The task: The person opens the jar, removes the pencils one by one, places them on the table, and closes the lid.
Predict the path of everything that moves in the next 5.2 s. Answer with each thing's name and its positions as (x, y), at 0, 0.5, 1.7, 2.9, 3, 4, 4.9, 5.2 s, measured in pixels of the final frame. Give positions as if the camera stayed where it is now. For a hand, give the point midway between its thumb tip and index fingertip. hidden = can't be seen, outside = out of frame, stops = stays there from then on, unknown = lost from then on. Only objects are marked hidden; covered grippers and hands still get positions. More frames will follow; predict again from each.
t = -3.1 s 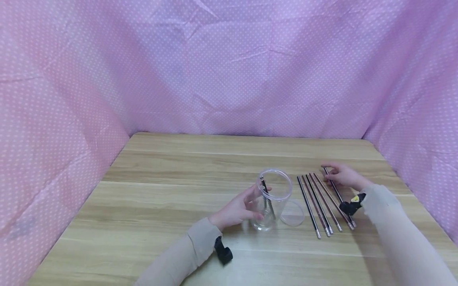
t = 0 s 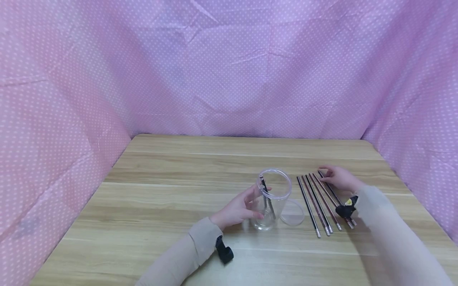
right hand: (320, 174) (309, 167) (284, 169) (264, 185) (263, 185) (267, 185) (268, 188) (269, 190)

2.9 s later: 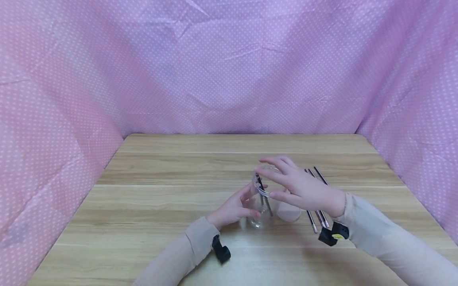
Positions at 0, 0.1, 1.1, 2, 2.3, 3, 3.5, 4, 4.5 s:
red striped pencil: (266, 197) (266, 197) (269, 198) (269, 199) (269, 200) (269, 199) (275, 183) (275, 170) (272, 168)
right hand: (261, 184) (261, 184) (265, 184) (266, 187) (267, 188) (265, 188) (269, 157) (268, 138) (263, 130)

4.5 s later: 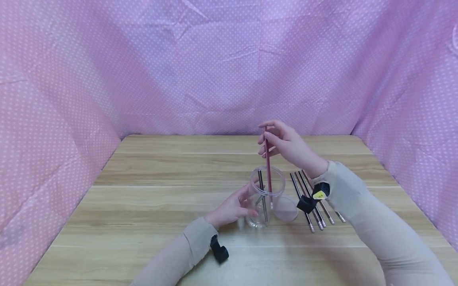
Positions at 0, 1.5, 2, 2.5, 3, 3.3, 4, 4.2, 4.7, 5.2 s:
red striped pencil: (269, 168) (309, 171) (330, 179) (341, 186) (339, 187) (338, 188) (334, 190) stops
right hand: (260, 130) (299, 132) (315, 155) (323, 161) (325, 164) (322, 166) (317, 166) stops

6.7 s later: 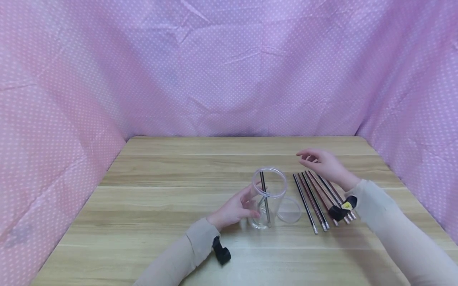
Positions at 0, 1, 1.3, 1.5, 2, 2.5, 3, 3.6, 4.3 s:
right hand: (299, 159) (278, 167) (273, 171) (268, 177) (264, 182) (264, 186) (266, 190) (271, 190) (268, 188)

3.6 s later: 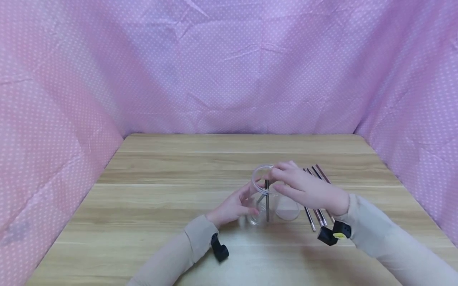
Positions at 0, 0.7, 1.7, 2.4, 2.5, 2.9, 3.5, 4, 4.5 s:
black striped pencil: (268, 199) (266, 198) (269, 182) (274, 174) (273, 173) (272, 167) (277, 156) (288, 149) (306, 171)
right hand: (269, 186) (265, 184) (266, 153) (270, 142) (270, 141) (268, 132) (274, 117) (288, 116) (297, 135)

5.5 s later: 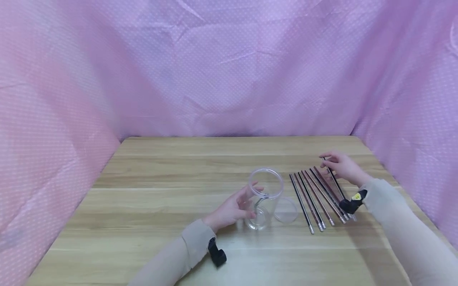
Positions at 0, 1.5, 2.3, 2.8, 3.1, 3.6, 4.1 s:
right hand: (323, 159) (319, 166) (321, 167) (320, 167) (320, 168) (322, 161) (299, 166)

